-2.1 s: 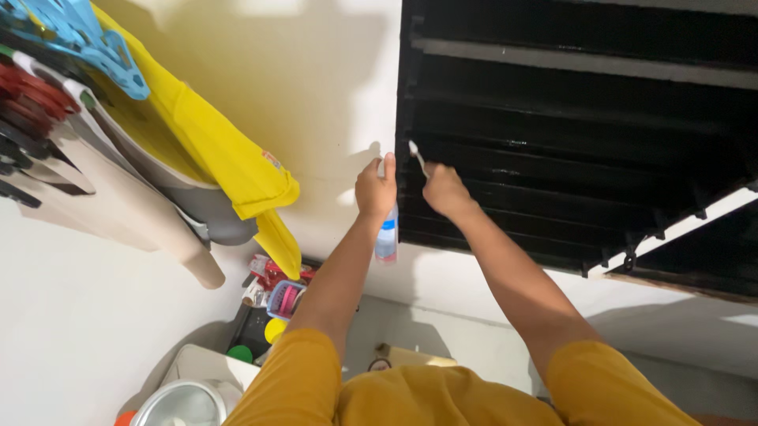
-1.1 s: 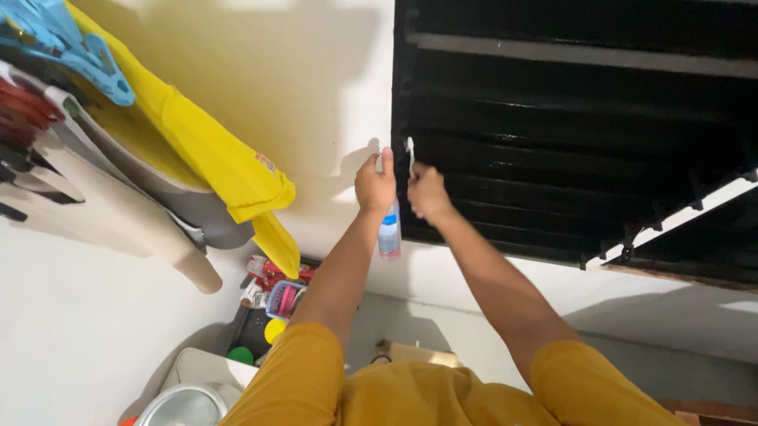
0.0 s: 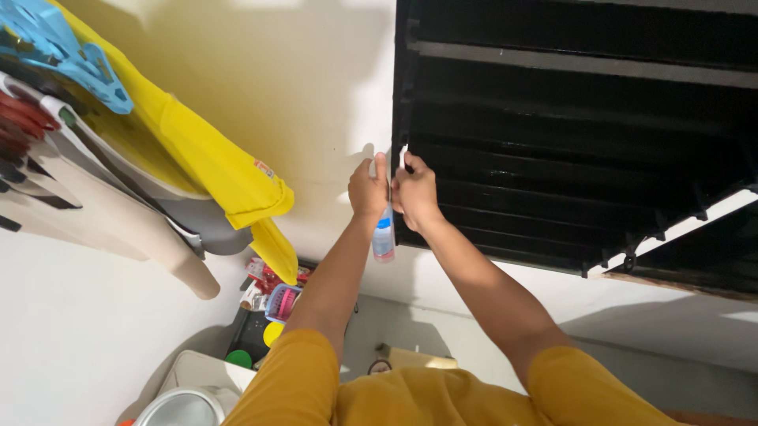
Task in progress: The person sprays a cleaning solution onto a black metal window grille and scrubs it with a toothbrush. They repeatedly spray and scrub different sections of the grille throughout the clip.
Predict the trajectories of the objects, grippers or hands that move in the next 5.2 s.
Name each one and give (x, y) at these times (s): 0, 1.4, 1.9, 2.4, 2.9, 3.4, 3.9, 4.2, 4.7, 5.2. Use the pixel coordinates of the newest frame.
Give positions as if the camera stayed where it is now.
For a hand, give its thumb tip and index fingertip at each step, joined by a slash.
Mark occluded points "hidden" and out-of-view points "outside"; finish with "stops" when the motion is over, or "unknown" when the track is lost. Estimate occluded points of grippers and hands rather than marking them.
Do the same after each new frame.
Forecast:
clear spray bottle with blue label: (384, 219) (399, 221) (403, 221) (410, 226) (449, 224) (499, 236) (537, 246) (558, 255) stops
white and red toothbrush: (403, 172) (428, 201) (428, 189) (452, 191) (500, 199) (599, 230) (619, 235) (647, 245) (690, 253) (696, 254)
left hand: (382, 154)/(374, 161) (399, 153)/(389, 158) (406, 153)/(394, 158) (417, 161)/(409, 167) (464, 161)/(453, 164) (529, 174)/(517, 186) (577, 188)/(560, 201) (598, 199)/(583, 204) (605, 205)/(590, 201) (599, 206)/(586, 202)
right hand: (399, 176)/(401, 157) (426, 198)/(423, 183) (445, 213)/(433, 189) (478, 206)/(468, 178) (504, 231)/(508, 223) (578, 247)/(585, 220) (602, 252)/(607, 228) (634, 272)/(646, 238) (671, 272)/(676, 249) (677, 274)/(681, 249)

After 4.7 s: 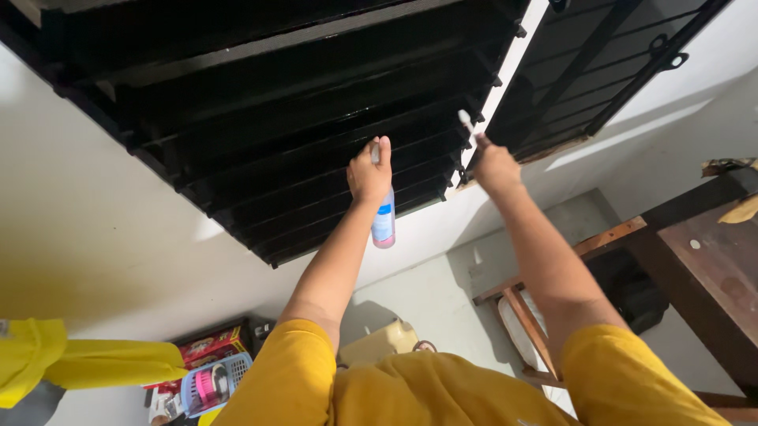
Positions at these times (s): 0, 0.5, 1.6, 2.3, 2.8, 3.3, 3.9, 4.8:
clear spray bottle with blue label: (384, 207) (380, 209) (352, 214) (296, 238) (262, 250) (221, 257) (186, 266) (177, 273)
white and red toothbrush: (478, 138) (484, 136) (455, 116) (350, 151) (303, 170) (270, 172) (249, 157) (187, 197)
left hand: (386, 139)/(380, 139) (381, 143)/(376, 141) (345, 147)/(344, 146) (279, 168)/(284, 173) (238, 180)/(239, 178) (182, 187)/(186, 184) (134, 200)/(141, 198) (131, 205)/(140, 205)
right hand: (473, 162)/(469, 140) (479, 160)/(473, 137) (444, 133)/(446, 129) (375, 167)/(370, 148) (333, 189)/(320, 159) (293, 191)/(296, 180) (251, 182)/(250, 167) (215, 204)/(206, 183)

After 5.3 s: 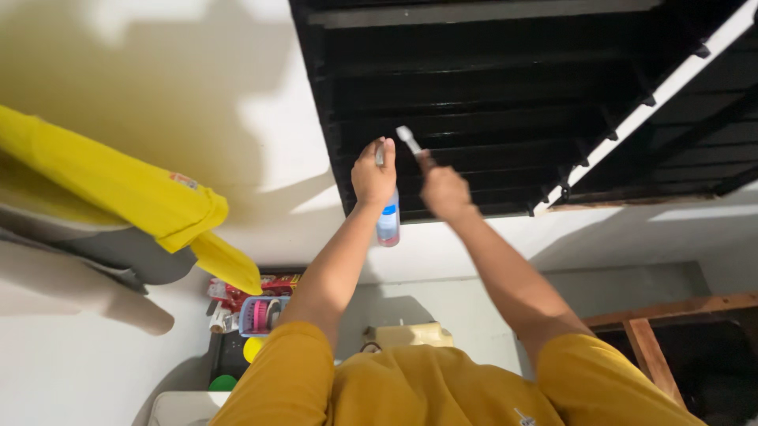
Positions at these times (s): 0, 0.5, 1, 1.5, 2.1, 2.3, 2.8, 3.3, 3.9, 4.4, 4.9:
clear spray bottle with blue label: (388, 207) (451, 200) (487, 203) (508, 206) (499, 206) (485, 204) (434, 203) (384, 204) (333, 206) (377, 199) (451, 193)
white and red toothbrush: (419, 154) (486, 150) (564, 152) (617, 153) (575, 145) (551, 138) (480, 130) (439, 132) (355, 127) (425, 143) (503, 146)
left hand: (390, 140)/(385, 139) (461, 134)/(453, 132) (504, 137)/(494, 135) (528, 144)/(517, 140) (520, 142)/(508, 139) (499, 140)/(491, 138) (439, 138)/(434, 134) (379, 139)/(373, 135) (323, 140)/(319, 138) (383, 131)/(377, 128) (462, 128)/(456, 126)
right hand: (443, 179)/(436, 149) (498, 175)/(498, 161) (559, 172)/(552, 143) (595, 181)/(597, 158) (577, 171)/(575, 142) (556, 167)/(555, 141) (481, 158)/(475, 141) (433, 160)/(429, 141) (363, 140)/(363, 130) (436, 164)/(436, 152) (508, 171)/(511, 168)

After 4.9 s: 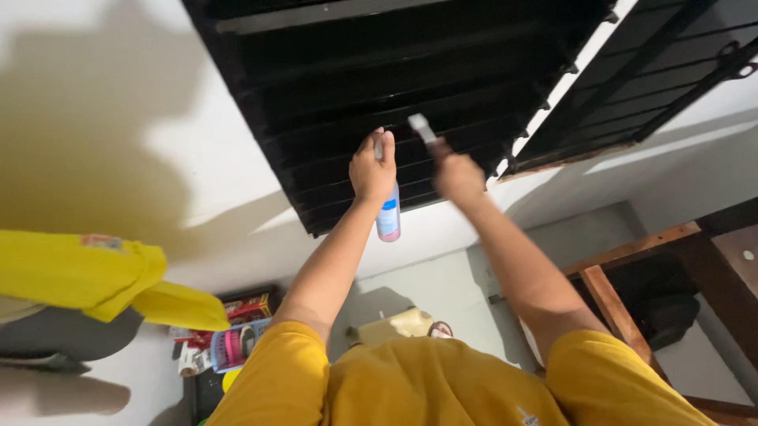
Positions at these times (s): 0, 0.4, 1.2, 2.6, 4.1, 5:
clear spray bottle with blue label: (388, 201) (425, 195) (476, 180) (491, 204) (471, 180) (475, 169)
white and red toothbrush: (435, 144) (445, 147) (547, 132) (475, 165) (418, 179) (412, 177)
left hand: (388, 134)/(383, 131) (431, 128)/(426, 124) (502, 119)/(490, 128) (480, 137)/(484, 144) (442, 156)/(437, 161) (438, 156)/(433, 159)
right hand: (443, 169)/(446, 165) (472, 164)/(465, 138) (548, 149)/(551, 132) (496, 192)/(506, 172) (498, 129)/(477, 153) (483, 135)/(483, 141)

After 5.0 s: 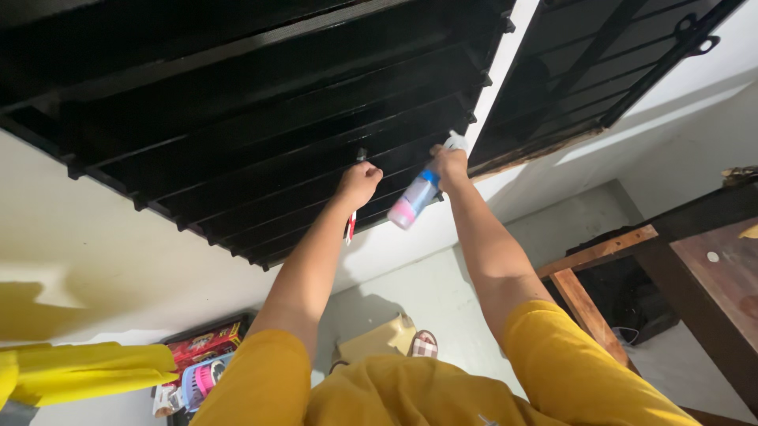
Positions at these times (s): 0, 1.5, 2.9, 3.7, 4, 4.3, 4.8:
clear spray bottle with blue label: (426, 181) (339, 219) (290, 231) (430, 198) (472, 188) (493, 199) (460, 187)
white and red toothbrush: (355, 195) (279, 227) (249, 230) (367, 210) (387, 208) (396, 205) (393, 203)
left hand: (380, 172)/(377, 174) (301, 201)/(300, 201) (264, 203)/(269, 203) (396, 191)/(396, 192) (418, 188)/(418, 191) (428, 184)/(428, 186) (425, 183)/(425, 186)
right hand: (430, 146)/(433, 151) (336, 179)/(345, 177) (275, 188)/(297, 185) (442, 151)/(471, 158) (467, 139)/(475, 129) (483, 142)/(490, 134) (472, 132)/(477, 139)

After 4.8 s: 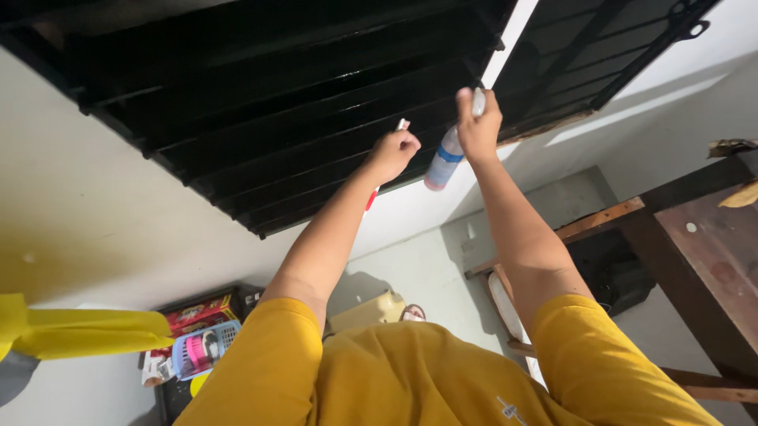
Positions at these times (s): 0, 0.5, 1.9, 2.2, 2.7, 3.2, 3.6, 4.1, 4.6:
clear spray bottle with blue label: (451, 148) (460, 160) (412, 167) (371, 169) (365, 177) (420, 180) (445, 175) (411, 152) (404, 148)
white and red toothbrush: (385, 166) (386, 135) (347, 125) (308, 122) (336, 112) (439, 120) (484, 98) (486, 142) (465, 147)
left hand: (416, 145)/(416, 148) (410, 126)/(408, 130) (351, 98)/(357, 110) (308, 101)/(317, 111) (338, 103)/(330, 100) (426, 100)/(416, 90) (459, 148)/(456, 113) (436, 100)/(432, 98) (428, 104)/(433, 95)
right hand: (464, 91)/(468, 99) (452, 100)/(464, 116) (379, 121)/(394, 116) (335, 122)/(353, 125) (360, 123)/(357, 124) (425, 127)/(421, 120) (444, 97)/(455, 92) (476, 142)/(499, 129) (460, 153)/(460, 158)

